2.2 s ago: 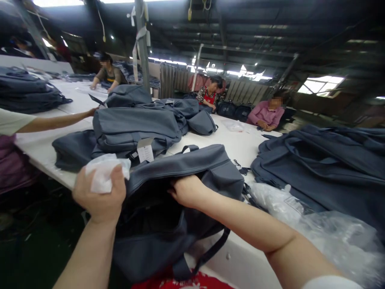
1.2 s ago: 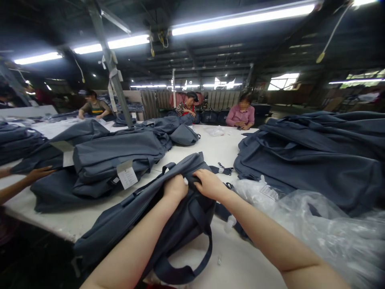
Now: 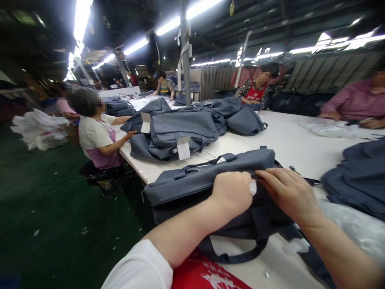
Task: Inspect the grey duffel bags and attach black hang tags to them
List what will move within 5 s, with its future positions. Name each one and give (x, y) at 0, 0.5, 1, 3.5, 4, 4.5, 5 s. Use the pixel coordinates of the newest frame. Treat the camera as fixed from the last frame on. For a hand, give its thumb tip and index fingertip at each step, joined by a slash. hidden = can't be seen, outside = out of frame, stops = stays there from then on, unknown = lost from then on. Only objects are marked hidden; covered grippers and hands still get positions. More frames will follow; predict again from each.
grey duffel bag: (211, 197) (224, 181) (219, 183) (217, 164) stops
crumpled white cloth: (253, 187) (192, 191) (159, 193) hidden hidden (255, 240) (252, 240)
right hand: (262, 180)/(257, 173) (277, 161)/(276, 158) (278, 172)/(280, 161) unknown

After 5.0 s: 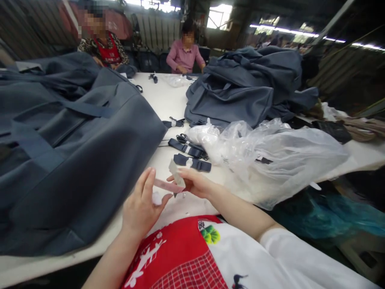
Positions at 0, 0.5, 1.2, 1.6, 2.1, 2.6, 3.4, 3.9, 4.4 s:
bunch of black, pink and white hang tags: (171, 181) (158, 183) (152, 183) (161, 184) (163, 182) (167, 183) (165, 184) (172, 189) (162, 185)
crumpled white cloth: (156, 198) (137, 185) (130, 187) (141, 190) (141, 198) (164, 211) (154, 205) (148, 202) (165, 204)
left hand: (169, 192)/(154, 170) (153, 178)/(147, 182) (145, 180)/(139, 187) (155, 181)/(153, 178) (151, 188)/(151, 180) (169, 199)/(170, 184) (167, 211)/(168, 190) (160, 190)/(160, 189) (165, 193)/(169, 175)
right hand: (176, 173)/(171, 173) (172, 183)/(168, 180) (174, 177)/(174, 180) (171, 175)/(170, 183) (177, 178)/(181, 185) (175, 175)/(176, 183) (183, 177)/(184, 182) (186, 162)/(185, 168) (172, 172)/(173, 179)

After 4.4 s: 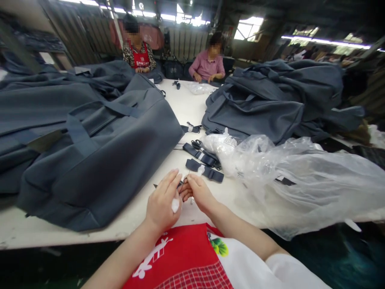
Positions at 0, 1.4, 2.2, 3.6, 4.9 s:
bunch of black, pink and white hang tags: (174, 186) (98, 220) (105, 195) (113, 187) (116, 171)
crumpled white cloth: (175, 205) (73, 222) (75, 200) (88, 188) (86, 180)
left hand: (177, 195)/(182, 177) (80, 203)/(94, 204) (71, 181)/(89, 180) (82, 170)/(81, 192) (75, 162)/(86, 170)
right hand: (185, 176)/(185, 182) (75, 140)/(84, 141) (88, 178)/(104, 177) (114, 152)/(112, 156) (132, 221)/(114, 193)

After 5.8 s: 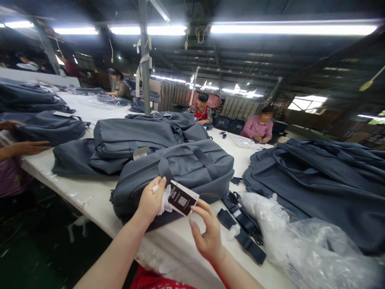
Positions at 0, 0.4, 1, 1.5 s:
crumpled white cloth: (162, 197) (165, 199) (162, 193) (78, 214)
left hand: (166, 179)/(163, 188) (169, 187)/(163, 199) (166, 181)/(162, 194) (88, 202)/(87, 202)
right hand: (193, 221)/(192, 206) (190, 201)/(185, 201) (188, 204)/(186, 207) (190, 203)/(189, 204)

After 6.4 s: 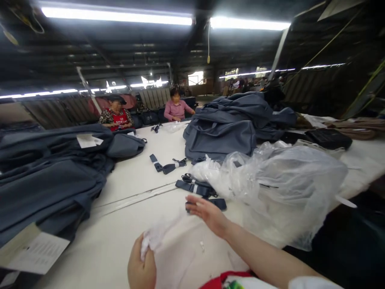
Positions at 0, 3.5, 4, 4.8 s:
grey duffel bag: (220, 138) (107, 218) (104, 216) (106, 223)
crumpled white cloth: (150, 239) (175, 181) (132, 196) (146, 205)
left hand: (149, 245)/(147, 235) (105, 179)/(98, 189) (90, 180)/(84, 186) (127, 195)/(115, 209)
right hand: (198, 205)/(191, 199) (167, 180)/(156, 182) (132, 187)/(129, 187) (135, 195)/(142, 193)

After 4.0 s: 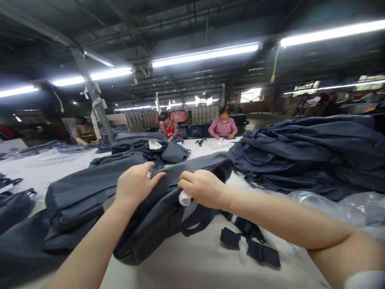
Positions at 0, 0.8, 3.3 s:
grey duffel bag: (171, 205) (173, 211) (183, 230)
crumpled white cloth: (185, 198) (195, 211) hidden
left hand: (162, 174)/(156, 177) (182, 195)/(172, 203) (160, 197)/(165, 195)
right hand: (186, 190)/(184, 190) (189, 198)/(193, 199) unknown

